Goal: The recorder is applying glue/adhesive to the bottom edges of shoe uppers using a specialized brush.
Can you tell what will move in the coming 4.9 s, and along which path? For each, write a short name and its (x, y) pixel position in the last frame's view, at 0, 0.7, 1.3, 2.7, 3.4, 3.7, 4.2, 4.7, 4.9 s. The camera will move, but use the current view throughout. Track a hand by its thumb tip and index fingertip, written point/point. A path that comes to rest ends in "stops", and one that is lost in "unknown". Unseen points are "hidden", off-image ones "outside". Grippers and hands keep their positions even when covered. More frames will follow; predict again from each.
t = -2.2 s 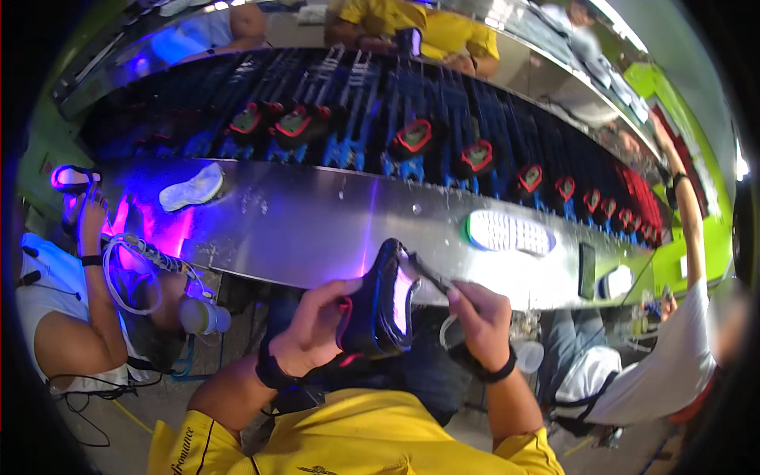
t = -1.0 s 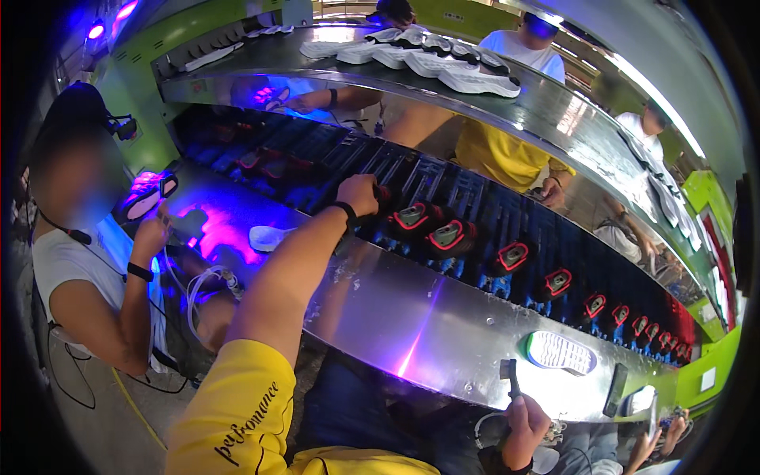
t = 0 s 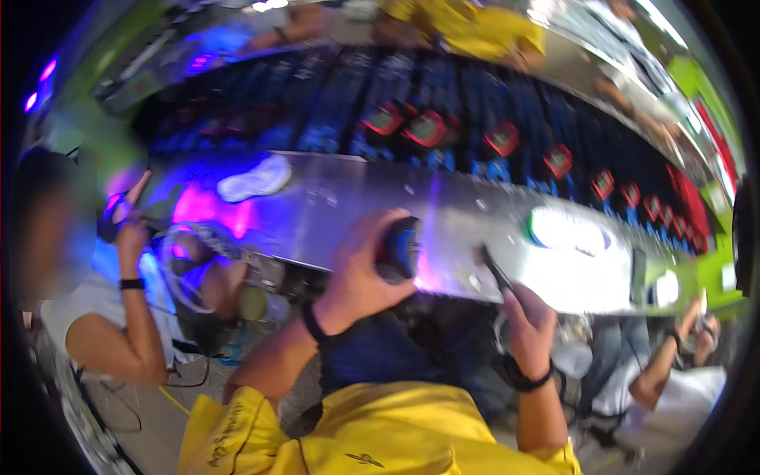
black-handled glue brush: (495, 268) (427, 258) (424, 286) (469, 257) (437, 244) (440, 255) (453, 293) (485, 259) (484, 266)
black shoe upper with red trim: (399, 249) (379, 291) (378, 291) (425, 242) (398, 205) (386, 210) (407, 265) (429, 303) (429, 302)
left hand: (412, 271)/(401, 215) (389, 304)/(382, 275) (387, 305)/(380, 276) (412, 259)/(417, 213) (391, 241)/(390, 200) (387, 243)/(375, 177) (400, 276)/(392, 218) (422, 347)/(423, 258) (421, 346)/(421, 258)
right hand: (505, 296)/(505, 290) (443, 276)/(442, 276) (439, 308)/(436, 305) (491, 280)/(490, 261) (452, 265)/(452, 254) (453, 276)/(452, 270) (464, 315)/(463, 303) (501, 289)/(498, 278) (504, 294)/(503, 283)

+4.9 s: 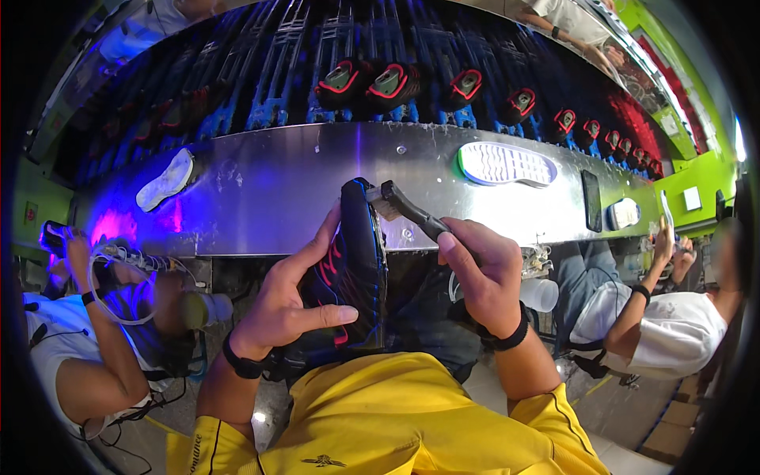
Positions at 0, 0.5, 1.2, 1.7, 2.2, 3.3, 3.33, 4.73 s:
black-handled glue brush: (411, 210) (415, 213) (416, 236) (412, 264) (428, 264) (443, 205) (445, 206) (464, 209)
black shoe upper with red trim: (355, 265) (354, 261) (353, 253) (346, 240) (343, 229) (355, 240) (355, 241) (343, 185)
left hand: (355, 317)/(338, 216) (356, 316)/(337, 213) (351, 295)/(332, 195) (338, 258)/(324, 179) (323, 212)/(320, 176) (342, 245)/(376, 259) (343, 246)/(376, 261) (341, 198)/(336, 142)
right hand: (442, 238)/(439, 226) (444, 243)/(442, 228) (445, 263)/(445, 241) (445, 281)/(442, 259) (467, 281)/(464, 261) (487, 220)/(484, 193) (486, 221)/(483, 194) (475, 236)/(468, 231)

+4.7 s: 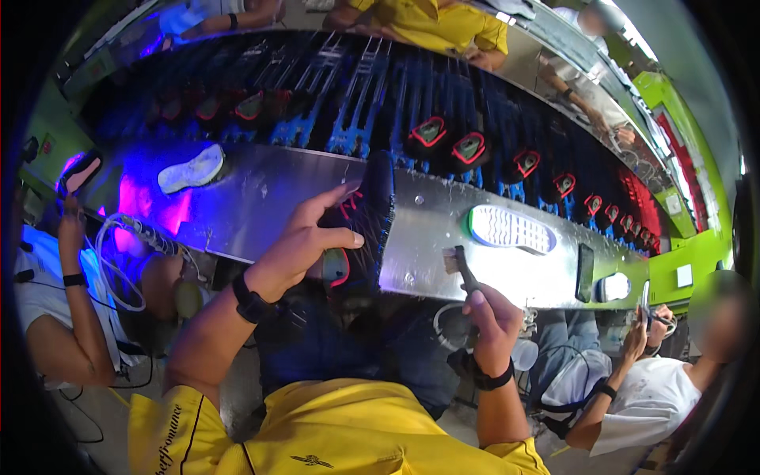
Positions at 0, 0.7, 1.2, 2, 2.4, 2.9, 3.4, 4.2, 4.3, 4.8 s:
black-handled glue brush: (464, 271) (474, 271) (468, 260) (468, 275) (444, 279) (384, 262) (352, 261) (346, 299) (348, 303) (387, 301)
black shoe upper with red trim: (362, 232) (382, 115) (371, 127) stops
black shoe upper with red trim: (211, 107) (211, 107) (211, 106) (291, 101) (300, 185) (303, 269) (298, 291) (298, 286) (300, 284) (333, 269)
left hand: (357, 242)/(362, 186) (374, 130)/(380, 109) (247, 94)/(244, 87) (285, 78)/(284, 81) (300, 195)/(296, 165) (318, 285)/(308, 236) (312, 304)/(300, 272) (311, 298)/(301, 261) (313, 298)/(304, 257) (331, 279)/(331, 227)
right hand: (470, 298)/(464, 291) (480, 295)/(472, 292) (476, 283)/(465, 282) (472, 300)/(461, 304) (449, 307)/(447, 298) (399, 287)/(398, 283) (368, 278)/(369, 276) (364, 324)/(362, 317) (364, 327)/(364, 319) (400, 328)/(401, 312)

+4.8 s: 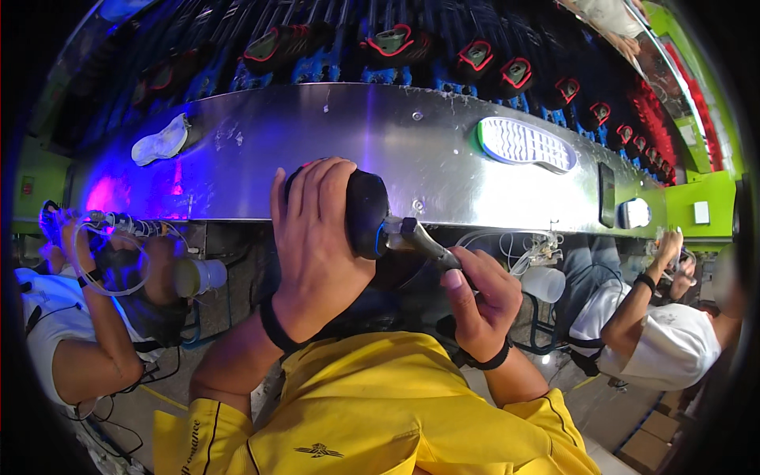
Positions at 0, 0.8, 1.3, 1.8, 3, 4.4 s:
black-handled glue brush: (427, 243) (396, 164) (374, 174) (386, 176) (397, 224) (418, 179)
black shoe upper with red trim: (360, 214) (337, 145) (318, 126) (316, 185) (305, 177) (331, 201)
left hand: (356, 223)/(351, 163) (334, 176)/(326, 118) (317, 171)/(306, 107) (318, 201)/(289, 132) (289, 163)/(287, 121) (319, 208)/(358, 236)
right hand: (445, 275)/(444, 255) (417, 187)/(415, 167) (393, 195)/(396, 180) (410, 204)/(409, 193) (433, 244)/(431, 225) (448, 195)/(446, 171)

